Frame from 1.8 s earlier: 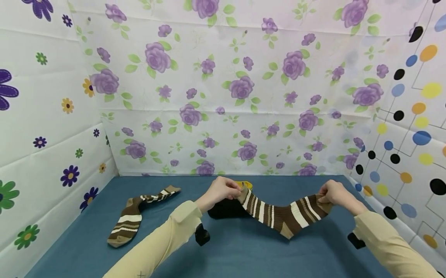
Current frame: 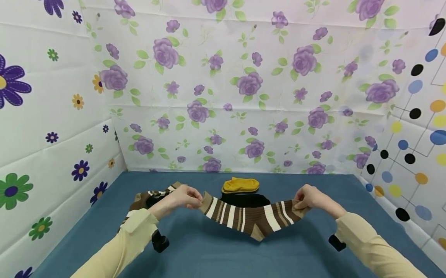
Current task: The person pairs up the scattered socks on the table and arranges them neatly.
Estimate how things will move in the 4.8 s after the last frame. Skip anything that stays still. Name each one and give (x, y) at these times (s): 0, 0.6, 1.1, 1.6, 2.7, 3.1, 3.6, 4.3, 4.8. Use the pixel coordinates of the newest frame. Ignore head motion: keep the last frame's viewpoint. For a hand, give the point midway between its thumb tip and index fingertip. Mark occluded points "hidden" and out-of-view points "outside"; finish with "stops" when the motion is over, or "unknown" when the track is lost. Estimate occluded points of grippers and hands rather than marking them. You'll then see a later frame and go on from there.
brown striped sock: (252, 218) (246, 224) (245, 225) (242, 224) (233, 228) stops
left hand: (200, 201) (194, 212) (192, 216) (193, 219) (175, 189) (166, 187) (156, 187) (154, 191) (152, 193)
right hand: (290, 204) (284, 211) (282, 215) (282, 215) (280, 200) (268, 196) (248, 194) (231, 198) (225, 201)

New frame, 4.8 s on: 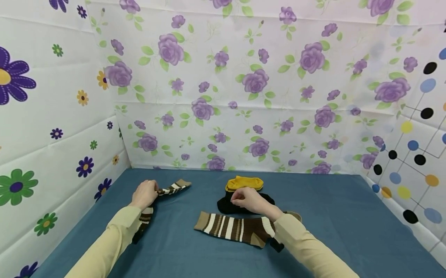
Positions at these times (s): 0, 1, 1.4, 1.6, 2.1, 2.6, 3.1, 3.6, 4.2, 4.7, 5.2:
brown striped sock: (157, 195) (171, 205) (162, 204) (159, 205) (159, 206) (164, 205) (166, 205) (171, 205) (162, 201) stops
left hand: (156, 190) (170, 203) (161, 202) (153, 209) (146, 217) (162, 207) (166, 206) (173, 204) (188, 201) (193, 193) (194, 194)
right hand: (229, 200) (209, 203) (203, 201) (202, 200) (198, 205) (203, 202) (204, 202) (206, 198) (209, 197) stops

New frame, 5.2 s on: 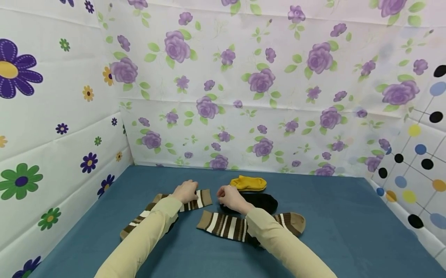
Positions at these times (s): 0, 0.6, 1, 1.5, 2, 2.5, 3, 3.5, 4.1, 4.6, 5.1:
brown striped sock: (166, 198) (176, 204) (171, 202) (172, 204) (177, 201) (181, 197) (182, 195) (185, 186) (188, 180) (191, 176) (200, 175)
left hand: (196, 193) (187, 188) (185, 183) (190, 178) (193, 171) (193, 166) (192, 164) (187, 155) (185, 145) stops
right hand: (216, 196) (216, 197) (213, 200) (208, 204) (197, 205) (189, 201) (184, 202) (185, 194) (190, 181) (196, 173) (207, 172)

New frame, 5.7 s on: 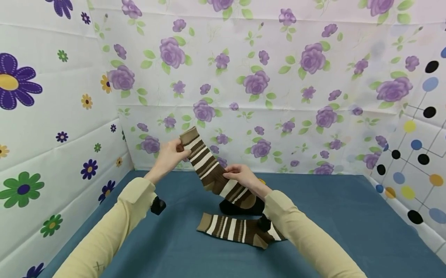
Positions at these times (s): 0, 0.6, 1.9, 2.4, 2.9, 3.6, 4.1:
brown striped sock: (216, 175) (233, 181) (260, 205) (260, 217) (258, 223) stops
left hand: (186, 152) (198, 162) (220, 200) (221, 215) (219, 222) (212, 212) (209, 209)
right hand: (221, 172) (238, 175) (262, 193) (262, 204) (271, 208) (283, 211) (291, 208)

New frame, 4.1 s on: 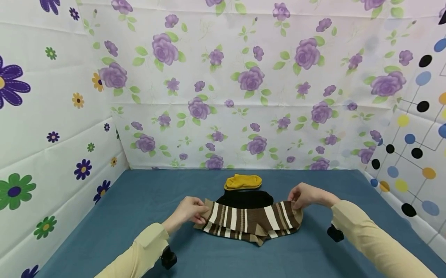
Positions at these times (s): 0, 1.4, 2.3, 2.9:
left hand: (206, 207) (202, 213) (200, 215) (201, 212)

